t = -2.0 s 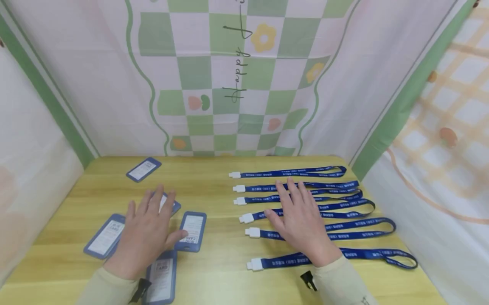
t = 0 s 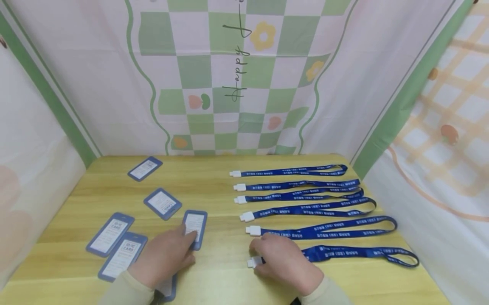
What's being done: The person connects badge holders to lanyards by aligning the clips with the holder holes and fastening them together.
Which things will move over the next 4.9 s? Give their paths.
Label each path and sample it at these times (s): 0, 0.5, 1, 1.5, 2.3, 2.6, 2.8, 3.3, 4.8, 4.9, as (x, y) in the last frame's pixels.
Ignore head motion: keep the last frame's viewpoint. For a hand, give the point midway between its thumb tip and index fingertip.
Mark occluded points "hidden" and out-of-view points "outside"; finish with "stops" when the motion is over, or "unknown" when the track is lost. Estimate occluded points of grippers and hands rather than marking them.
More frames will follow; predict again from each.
blue badge holder: (193, 230) (194, 230) (196, 232) (197, 239) (196, 240) (196, 243) (196, 247) (199, 257) (204, 267) (204, 267)
blue lanyard with white clip: (336, 252) (336, 253) (336, 253) (337, 254) (335, 256) (335, 256) (334, 257) (333, 258) (330, 261) (330, 261)
left hand: (206, 245) (207, 250) (209, 251) (206, 252) (213, 246) (213, 248) (213, 252) (214, 258) (217, 265) (218, 266)

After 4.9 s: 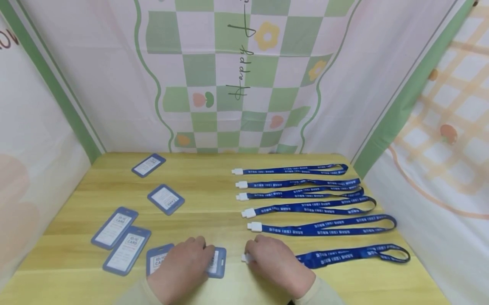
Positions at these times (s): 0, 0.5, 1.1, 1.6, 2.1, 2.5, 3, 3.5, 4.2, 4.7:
blue badge holder: (206, 261) (207, 262) (208, 263) (208, 266) (209, 269) (210, 270) stops
blue lanyard with white clip: (330, 257) (328, 257) (328, 257) (327, 257) (327, 259) (326, 260) stops
left hand: (220, 260) (221, 262) (223, 264) (224, 268) (224, 269) (225, 271) stops
right hand: (257, 258) (256, 259) (254, 259) (253, 260) (253, 263) (251, 263) (249, 265) stops

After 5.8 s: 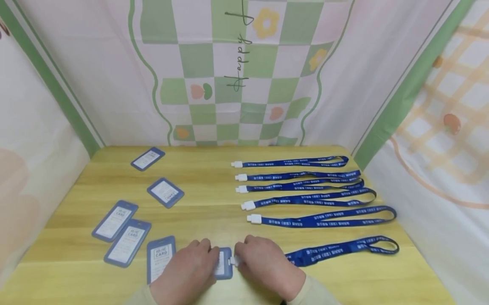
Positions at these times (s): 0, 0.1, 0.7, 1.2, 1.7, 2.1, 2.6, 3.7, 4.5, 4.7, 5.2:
blue badge holder: (212, 263) (212, 263) (212, 263) (213, 262) (213, 263) (213, 263) (213, 263) (213, 264) (216, 270) (217, 272) (221, 276)
left hand: (228, 264) (228, 265) (228, 266) (228, 266) (229, 266) (230, 266) (230, 266) (230, 267) (232, 272) (233, 274) (235, 279)
right hand: (248, 260) (248, 260) (247, 261) (247, 261) (245, 261) (245, 261) (245, 261) (244, 260) (247, 267) (248, 269) (251, 275)

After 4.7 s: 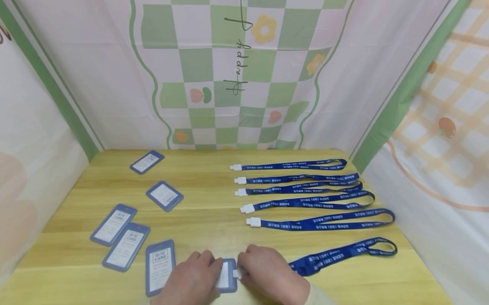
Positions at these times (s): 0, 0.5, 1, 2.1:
blue badge holder: (216, 275) (220, 280) (222, 282) (226, 284)
left hand: (232, 278) (234, 282) (235, 286) (239, 294)
right hand: (248, 272) (250, 278) (253, 280) (256, 281)

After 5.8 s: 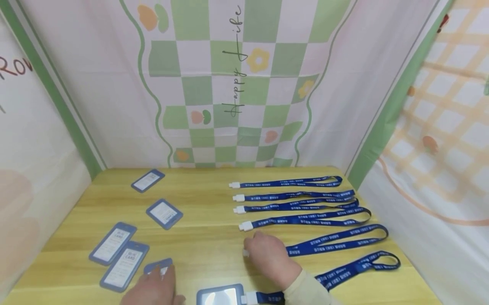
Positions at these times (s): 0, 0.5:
left hand: (189, 286) (177, 286)

